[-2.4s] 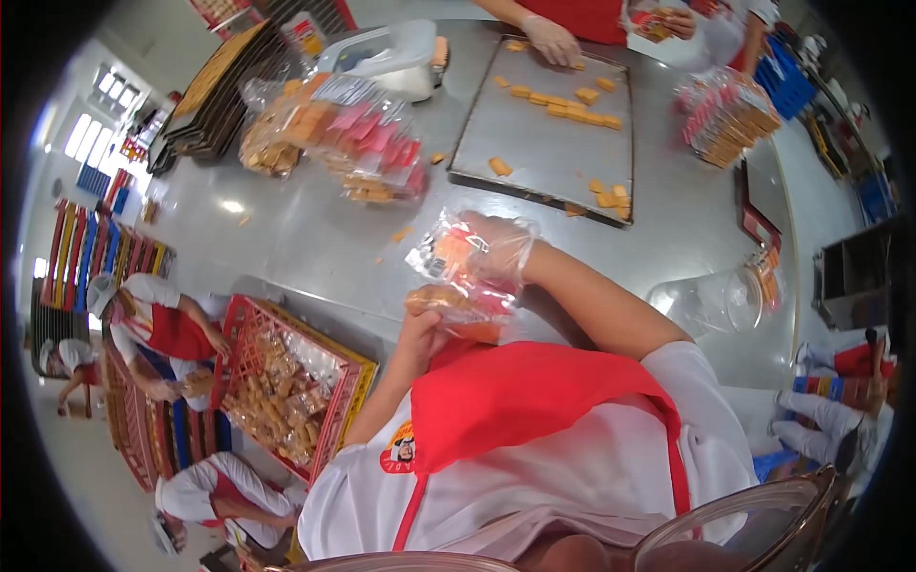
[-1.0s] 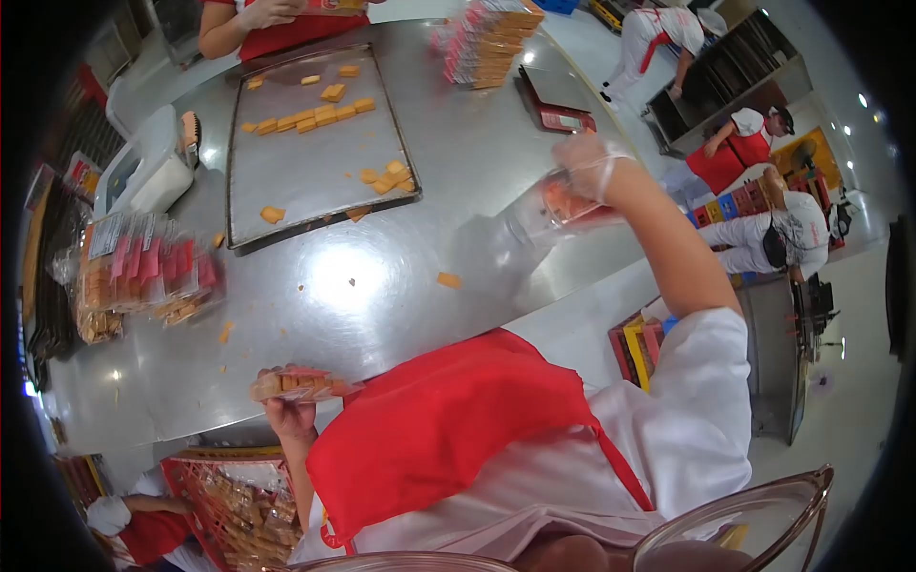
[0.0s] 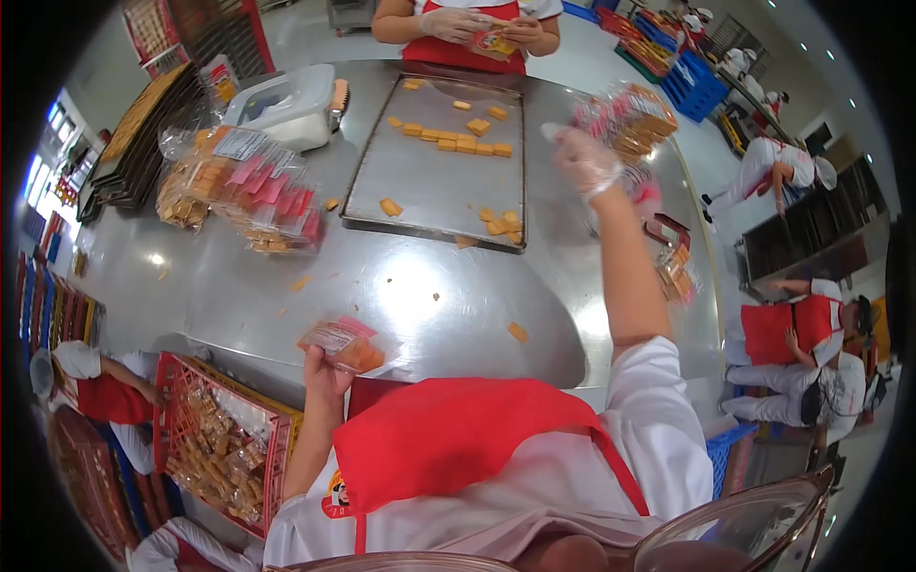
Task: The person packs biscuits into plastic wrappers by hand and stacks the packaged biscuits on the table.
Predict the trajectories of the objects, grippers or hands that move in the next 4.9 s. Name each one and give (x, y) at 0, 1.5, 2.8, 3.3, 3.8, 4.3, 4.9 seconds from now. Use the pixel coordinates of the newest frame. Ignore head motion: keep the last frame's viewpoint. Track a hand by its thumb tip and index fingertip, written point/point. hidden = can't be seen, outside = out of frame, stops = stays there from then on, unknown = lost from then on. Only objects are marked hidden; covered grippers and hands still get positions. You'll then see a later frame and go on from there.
clear labeled biscuit packet: (343, 346) (362, 335) (360, 338) (355, 338) (356, 341) (351, 312) (379, 333)
small bunch of biscuits: hidden (506, 159) (491, 159) (479, 164) (457, 211) (420, 296) (419, 317)
left hand: (308, 349)/(328, 325) (364, 354)/(351, 329) (365, 356)/(350, 331) (360, 356)/(345, 331) (363, 359)/(348, 333) (361, 327)/(340, 305) (381, 353)/(368, 324)
right hand: (555, 157)/(556, 135) (513, 161)/(521, 158) (506, 153)/(509, 152) (484, 159)/(487, 158) (506, 183)/(514, 182) (432, 300)/(419, 279) (437, 312)/(429, 232)

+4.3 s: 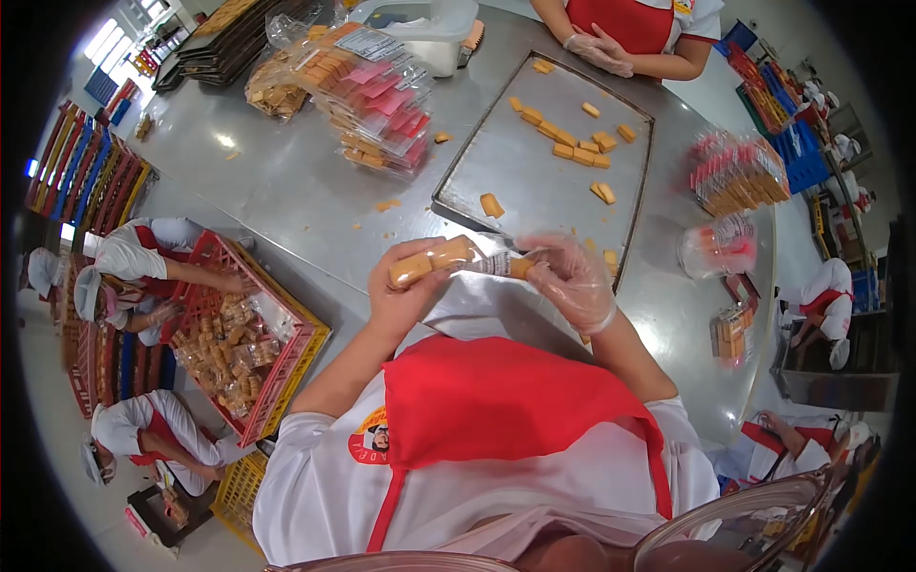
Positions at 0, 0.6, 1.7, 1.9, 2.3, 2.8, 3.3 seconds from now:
clear labeled biscuit packet: (447, 259) (469, 292) (479, 283) (485, 284) (583, 261) (782, 286) (770, 272)
small bunch of biscuits: (522, 267) (516, 290) hidden hidden hidden hidden hidden
left hand: (447, 277)/(435, 247) (458, 310)/(456, 276) (431, 256)/(441, 229) (451, 265)/(450, 234) (467, 282)/(467, 231) (452, 270)/(457, 247) (443, 271)/(446, 255)
right hand: (533, 277)/(529, 251) (539, 293)/(553, 206) (537, 262)/(522, 266) (524, 272)/(507, 270) (650, 259)/(613, 256) (784, 317)/(782, 301) (752, 301)/(755, 301)

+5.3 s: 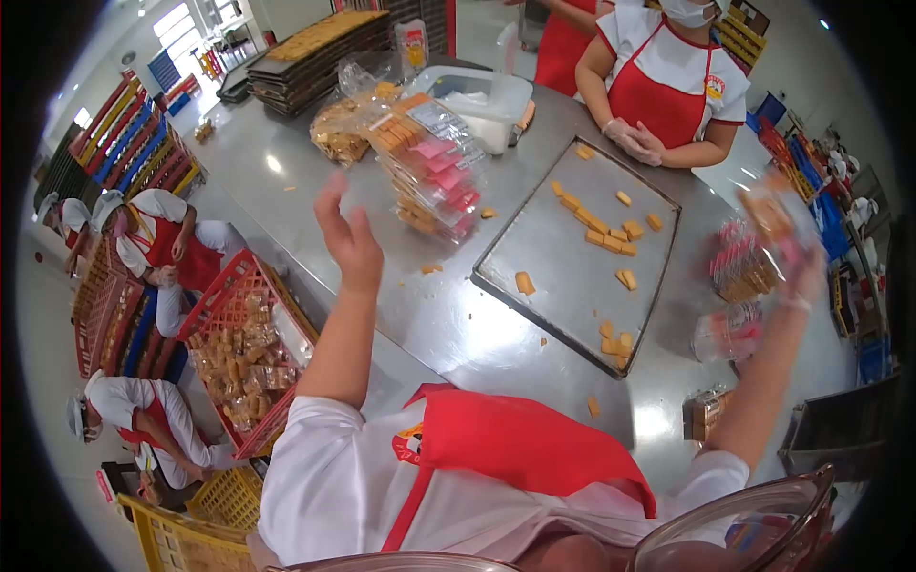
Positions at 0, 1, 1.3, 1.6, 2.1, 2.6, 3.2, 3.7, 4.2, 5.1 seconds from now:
clear labeled biscuit packet: (773, 217) (437, 114) (459, 128) (454, 124) (436, 117) (422, 119) (426, 125) (421, 124) (430, 125) (452, 100)
tall stack of biscuit packets: (429, 167) (453, 162) (462, 172) (454, 168) (446, 160) (437, 159) (438, 168) (432, 168) (445, 170) (459, 138)
left hand: (360, 208)/(348, 187) (383, 119)/(385, 115) (375, 170)/(359, 163) (383, 166)/(375, 163) (378, 121)/(379, 113) (358, 125)/(376, 115) (374, 120)/(346, 115) (351, 131)/(368, 114) (369, 123)/(393, 109) (410, 160)/(413, 153)
right hand: (808, 245)/(802, 239) (478, 70)/(442, 87) (513, 94)/(481, 112) (492, 104)/(451, 117) (466, 81)/(431, 98) (443, 81)/(423, 96) (493, 101)/(490, 105) (471, 91)/(464, 91) (445, 108)/(449, 96) (473, 80)/(465, 87)

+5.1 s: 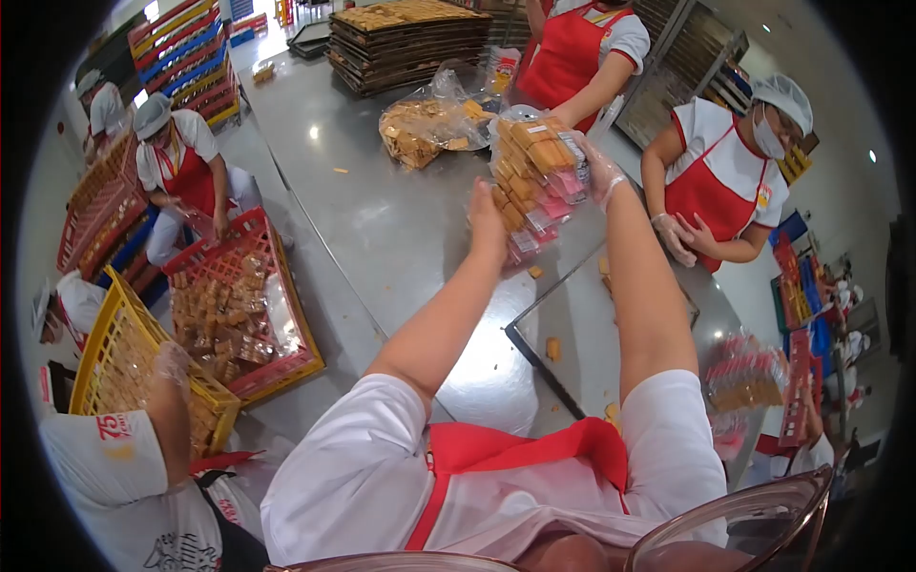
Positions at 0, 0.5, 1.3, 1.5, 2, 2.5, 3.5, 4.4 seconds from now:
clear labeled biscuit packet: (544, 146) (546, 136) (536, 128) (536, 127) (535, 127) (535, 132) (479, 155) (535, 140)
tall stack of biscuit packets: (532, 183) (519, 181) (511, 173) (511, 167) (512, 162) (518, 161) (491, 173) (521, 174)
left hand: (488, 189)/(488, 183) (472, 254)/(479, 223) (468, 249)/(485, 215) (474, 235)/(485, 205) (485, 208)/(493, 184) (494, 186)/(501, 170) (441, 163)/(429, 142) (514, 105)/(514, 117)
right hand: (574, 135)/(560, 137) (574, 126)/(558, 133) (564, 122)/(548, 128) (562, 119)/(548, 126) (562, 119)/(547, 128) (563, 123)/(548, 133) (559, 145)/(569, 129) (577, 156)/(553, 162)

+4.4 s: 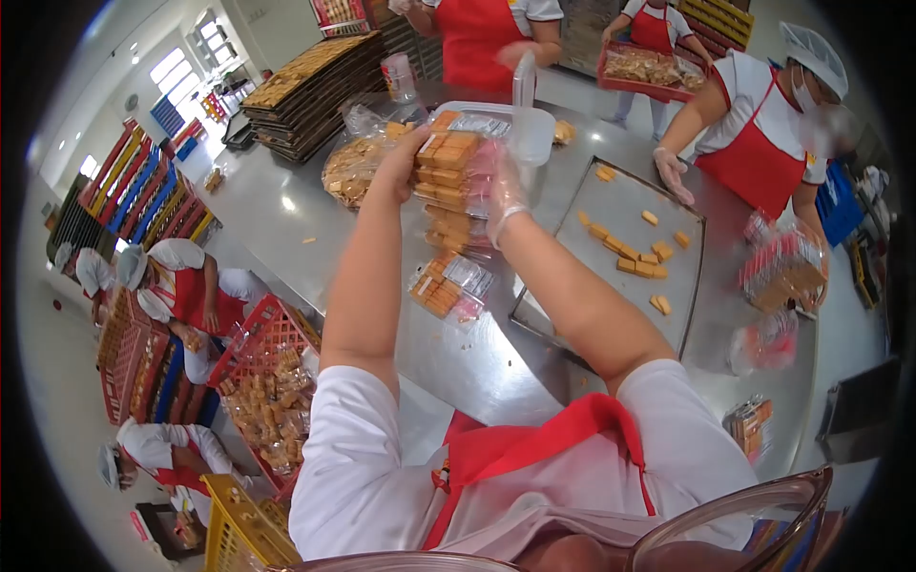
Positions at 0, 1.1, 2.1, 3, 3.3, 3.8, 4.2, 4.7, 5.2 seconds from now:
clear labeled biscuit packet: (458, 147) (442, 151) (420, 147) (424, 140) (420, 138) (435, 134) (436, 147) (447, 142) (448, 149)
left hand: (421, 125)/(431, 132) (391, 168)/(379, 157) (370, 191)/(368, 180) (390, 166)/(389, 162) (381, 161)/(387, 155) (383, 146)/(392, 142) (364, 158)/(384, 146) (391, 139)/(392, 135) (417, 234)/(411, 217)
right hand: (502, 146)/(487, 157) (488, 113)/(479, 131) (484, 129)/(467, 147) (482, 122)/(459, 147) (486, 126)/(471, 138) (468, 116)/(470, 103) (483, 120)/(490, 113) (480, 126)/(483, 121) (621, 191)/(625, 180)

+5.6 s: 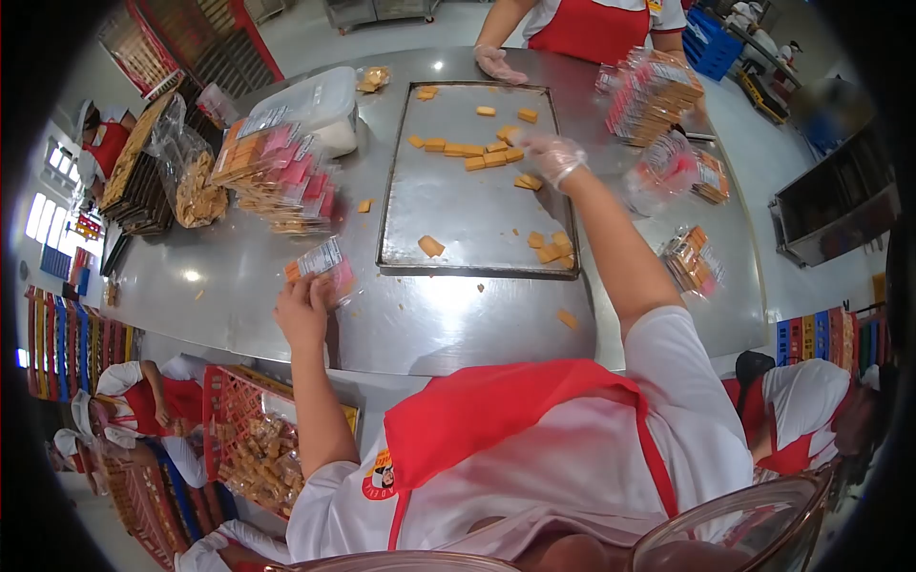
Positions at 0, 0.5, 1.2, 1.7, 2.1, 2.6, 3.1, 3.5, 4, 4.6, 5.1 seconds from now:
clear labeled biscuit packet: (319, 273) (317, 292) (319, 289) (316, 290) (317, 294) (326, 297) stops
handful of golden biscuits: (510, 154) (510, 154) (502, 155) (512, 159) (505, 154) (519, 152) (681, 305) (678, 308) (680, 306) (670, 297) (586, 266)
single empty plastic wrapper: hidden hidden hidden hidden hidden hidden hidden hidden (679, 158) (484, 307) (465, 326)
left hand: (319, 285)/(311, 275) (320, 298)/(312, 292) (318, 299)/(313, 292) (318, 297)/(311, 291) (317, 298)/(312, 295) (443, 277)/(445, 271) (650, 160)/(650, 153) (690, 164)/(668, 160) (672, 158)/(666, 152) (503, 344)/(507, 332) (493, 334)/(491, 320)
right hand: (531, 149)/(527, 144) (519, 157)/(525, 156) (508, 163)/(511, 159) (510, 167)/(510, 153) (503, 164)/(501, 142) (521, 164)/(527, 143) (674, 306)/(697, 298) (672, 314)/(693, 303) (671, 314)/(692, 302) (659, 307)/(683, 287) (577, 288)/(596, 250)

